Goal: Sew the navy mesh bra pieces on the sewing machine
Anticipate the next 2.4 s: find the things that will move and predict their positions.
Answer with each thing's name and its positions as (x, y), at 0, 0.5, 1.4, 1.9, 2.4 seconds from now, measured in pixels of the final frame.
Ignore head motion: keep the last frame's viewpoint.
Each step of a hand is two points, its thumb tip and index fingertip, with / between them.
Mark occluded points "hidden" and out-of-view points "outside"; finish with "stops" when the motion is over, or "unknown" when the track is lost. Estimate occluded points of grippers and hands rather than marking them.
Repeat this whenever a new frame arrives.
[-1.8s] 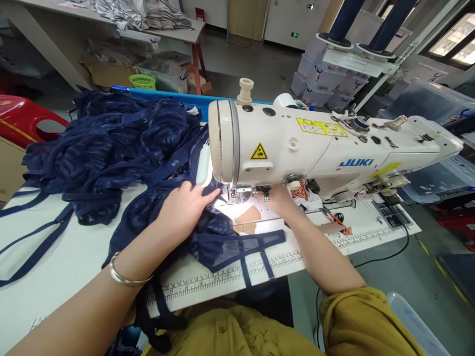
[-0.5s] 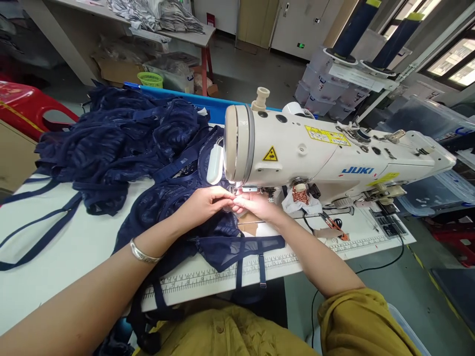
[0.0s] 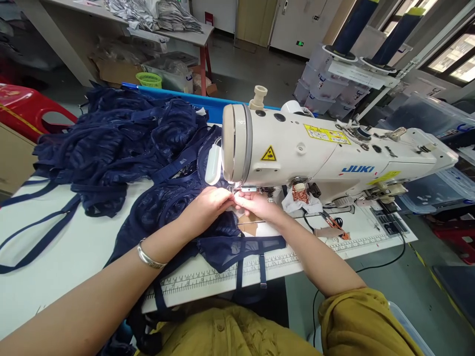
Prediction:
left hand: (234, 202)/(232, 204) (235, 203)/(232, 205) (233, 201)/(232, 201) (222, 203)/(235, 196) (223, 202)/(235, 195)
right hand: (231, 199)/(236, 203) (233, 201)/(235, 207) (237, 198)/(242, 204) (243, 193)/(243, 199) (240, 188)/(235, 189)

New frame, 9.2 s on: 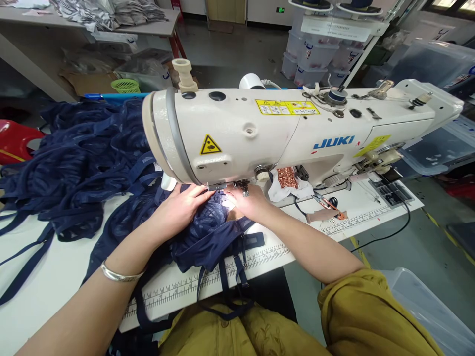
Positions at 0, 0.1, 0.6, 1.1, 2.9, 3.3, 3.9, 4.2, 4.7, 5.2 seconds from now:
navy mesh bra: (199, 231) (200, 232) (199, 231) (199, 231) (191, 236) (191, 238) (192, 238) (192, 240) (166, 236) (162, 234)
left hand: (197, 199)/(215, 192) (196, 200)/(215, 191) (197, 200)/(214, 191) (195, 199)/(213, 192) (195, 203)/(216, 193) (209, 201)/(214, 193) (213, 198)/(213, 194) (214, 200)/(218, 195) (167, 198)/(200, 192) (214, 202)/(206, 206)
right hand: (224, 192)/(222, 191) (224, 192)/(223, 192) (225, 191)/(225, 193) (225, 190)/(226, 191) (275, 166)/(274, 157) (274, 169)/(273, 162) (274, 169)/(273, 161) (275, 168)/(274, 161) (277, 163)/(274, 158) unknown

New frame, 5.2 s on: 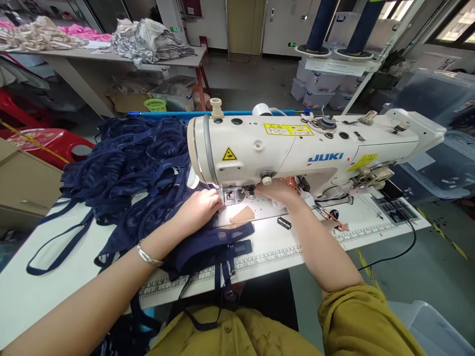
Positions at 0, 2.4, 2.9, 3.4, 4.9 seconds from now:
navy mesh bra: (178, 227) (175, 229) (178, 225) (177, 227) (142, 239)
left hand: (224, 204)/(216, 208) (218, 207)/(227, 199) stops

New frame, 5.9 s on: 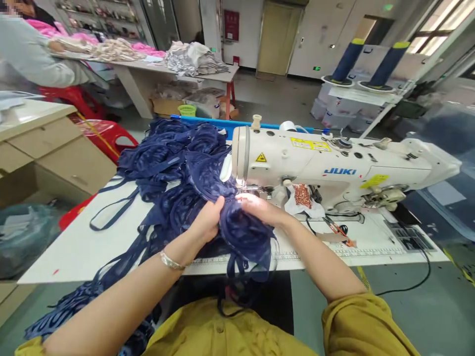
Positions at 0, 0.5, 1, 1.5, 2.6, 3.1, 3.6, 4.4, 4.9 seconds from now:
navy mesh bra: (226, 208) (233, 219) (229, 224) (224, 225) (226, 222) (226, 222) (225, 225) (221, 224) (220, 224)
left hand: (222, 191)/(230, 194) (234, 180)/(234, 174) unknown
right hand: (242, 203)/(233, 199) (248, 212)/(240, 205) (245, 213)/(242, 212) (253, 195)/(252, 197) (248, 196)/(248, 195) (248, 195)/(250, 194) (249, 194)/(250, 198) stops

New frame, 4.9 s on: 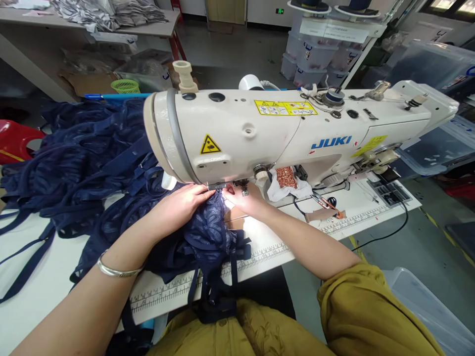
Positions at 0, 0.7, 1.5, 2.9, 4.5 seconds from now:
navy mesh bra: (193, 235) (195, 236) (195, 235) (194, 236) (175, 237)
left hand: (199, 198)/(215, 192) (200, 198)/(215, 191) (201, 199)/(216, 192) (201, 199)/(217, 193) (183, 197)/(192, 193)
right hand: (224, 189)/(227, 192) (224, 189)/(227, 193) (225, 189)/(230, 197) (224, 188)/(229, 194) (277, 161)/(272, 152)

